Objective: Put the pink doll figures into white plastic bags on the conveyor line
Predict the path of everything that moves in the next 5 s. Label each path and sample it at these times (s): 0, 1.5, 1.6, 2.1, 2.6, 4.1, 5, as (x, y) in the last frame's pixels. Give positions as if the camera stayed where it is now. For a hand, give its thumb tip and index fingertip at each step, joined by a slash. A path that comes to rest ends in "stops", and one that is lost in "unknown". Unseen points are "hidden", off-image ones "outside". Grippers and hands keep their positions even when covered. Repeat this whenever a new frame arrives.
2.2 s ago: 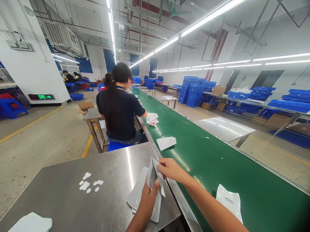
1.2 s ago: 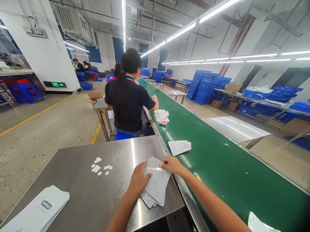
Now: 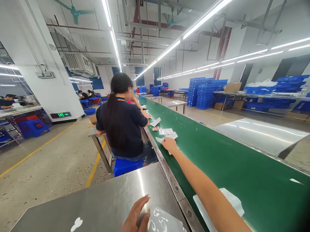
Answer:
white plastic bag: (165, 222) outside outside outside (241, 230) (215, 196) (215, 196)
pink doll figure: hidden (176, 193) (181, 207) hidden hidden hidden hidden
white plastic bag: hidden hidden hidden outside outside (167, 223) hidden
pink doll figure: (155, 129) (155, 129) (155, 129) (155, 129) (155, 129) (175, 156) (174, 217)
left hand: (146, 210)/(148, 199) (180, 231)/(172, 221) outside/(177, 226) outside outside/(155, 209) (164, 200)/(167, 202) outside/(181, 215)
right hand: (163, 142)/(164, 142) (183, 169)/(185, 176) (187, 183)/(190, 189) outside (225, 191)/(234, 196) (175, 155)/(176, 161) (174, 217)/(178, 217)

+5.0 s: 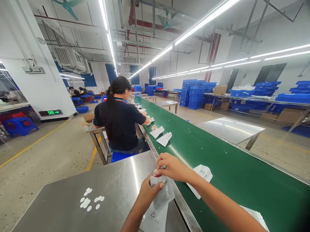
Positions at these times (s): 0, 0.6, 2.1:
white plastic bag: (162, 191) (180, 167) (192, 198)
white plastic bag: hidden (155, 208) (149, 205)
left hand: (164, 181)/(162, 176) (150, 185)/(146, 177) (98, 216)/(118, 200)
right hand: (157, 171)/(159, 173) (181, 152)/(185, 159) (156, 183)/(158, 189)

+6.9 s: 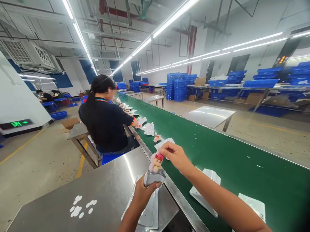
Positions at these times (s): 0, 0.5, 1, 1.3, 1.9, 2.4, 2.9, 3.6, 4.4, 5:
white plastic bag: (154, 179) (168, 180) (201, 177) hidden hidden hidden hidden hidden hidden hidden
white plastic bag: hidden (142, 197) (142, 197) (143, 196) (172, 208) (184, 211) outside outside (200, 210) (194, 172)
pink doll figure: hidden (174, 163) (174, 163) (183, 171) (194, 181) (192, 195) (207, 226) outside hidden hidden
left hand: (160, 181)/(158, 179) (173, 189)/(173, 172) (139, 180)/(138, 179) (139, 183)/(138, 177) (178, 204)/(178, 203) (190, 213)/(187, 208) outside/(205, 222) outside (172, 189)/(178, 186) (143, 180)/(143, 171)
right hand: (159, 151)/(161, 155) (174, 182)/(172, 183) (202, 165)/(207, 168) (177, 171)/(174, 161) (190, 169)/(197, 175) (191, 183)/(192, 187) (201, 212)/(201, 212) (204, 207)/(209, 216) (206, 201)/(203, 206) (191, 165)/(188, 159)

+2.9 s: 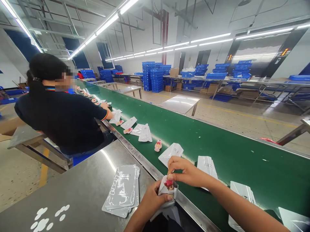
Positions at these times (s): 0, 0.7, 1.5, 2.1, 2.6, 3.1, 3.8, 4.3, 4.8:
white plastic bag: (166, 197) (157, 217) (169, 177) (167, 151) outside stops
white plastic bag: hidden (123, 187) (123, 187) (128, 183) (160, 210) (179, 202) (200, 217) outside outside
pink doll figure: (158, 146) (158, 146) (158, 146) (158, 146) (158, 146) (215, 184) (230, 217) hidden hidden
white plastic bag: (138, 130) (138, 130) (138, 130) (138, 130) (138, 130) (138, 130) (138, 130) (138, 130) (190, 164)
left hand: (174, 196)/(174, 185) (158, 203)/(160, 214) (147, 169)/(154, 166) (122, 170)/(122, 162) (156, 203)/(161, 189) (184, 204)/(178, 201) (205, 222)/(202, 204) (217, 209)/(223, 202) (175, 184)/(177, 178)
right hand: (170, 179)/(170, 179) (172, 174)/(176, 179) (174, 170)/(173, 174) (164, 146)/(162, 142) (163, 195)/(159, 193) (208, 171)/(213, 178) (208, 202)/(206, 204) (249, 216)/(240, 222) (189, 180)/(188, 175)

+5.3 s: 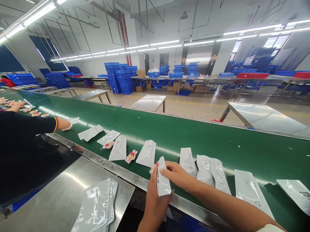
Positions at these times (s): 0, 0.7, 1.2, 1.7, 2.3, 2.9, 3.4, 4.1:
white plastic bag: (163, 177) (152, 188) (164, 192) (199, 177) outside stops
pink doll figure: (153, 169) (162, 164) hidden hidden hidden hidden hidden hidden
white plastic bag: hidden (97, 204) (97, 204) (99, 204) (138, 196) (160, 199) (170, 205) (256, 190)
pink doll figure: (131, 156) (131, 156) (131, 156) (131, 156) (131, 156) (174, 176) (168, 188) hidden
white plastic bag: (109, 137) (109, 137) (109, 137) (109, 137) (109, 137) (109, 137) (109, 137) (150, 153)
left hand: (169, 188)/(155, 166) (158, 194)/(155, 191) (170, 194)/(168, 182) (98, 185)/(87, 186) (126, 198)/(121, 188) (165, 204)/(162, 204) (176, 208)/(173, 197) (148, 158)/(143, 155)
right hand: (160, 169)/(159, 175) (168, 153)/(168, 158) (167, 191)/(165, 192) (193, 162)/(197, 160) (150, 199)/(144, 183) (173, 169)/(176, 171) (170, 195)/(171, 200) (197, 154)/(198, 148)

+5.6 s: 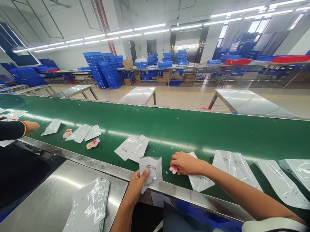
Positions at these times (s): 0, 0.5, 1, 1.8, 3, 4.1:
white plastic bag: (151, 172) (157, 177) (160, 176) (181, 157) stops
pink doll figure: (174, 169) (161, 162) hidden hidden hidden hidden
white plastic bag: (126, 148) (126, 148) (126, 148) (144, 144) (121, 172) (132, 180)
pink doll figure: (93, 144) (93, 144) (93, 144) (93, 144) (115, 155) (131, 167)
left hand: (149, 170)/(152, 172) (157, 180)/(154, 176) (166, 173)/(164, 164) (142, 155)/(145, 151) (131, 172)/(129, 169) (141, 180)/(142, 176)
right hand: (179, 173)/(176, 169) (154, 155)/(159, 155) (163, 177)/(158, 165) (158, 154)/(152, 146) (123, 148)/(124, 150) (133, 167)/(134, 165)

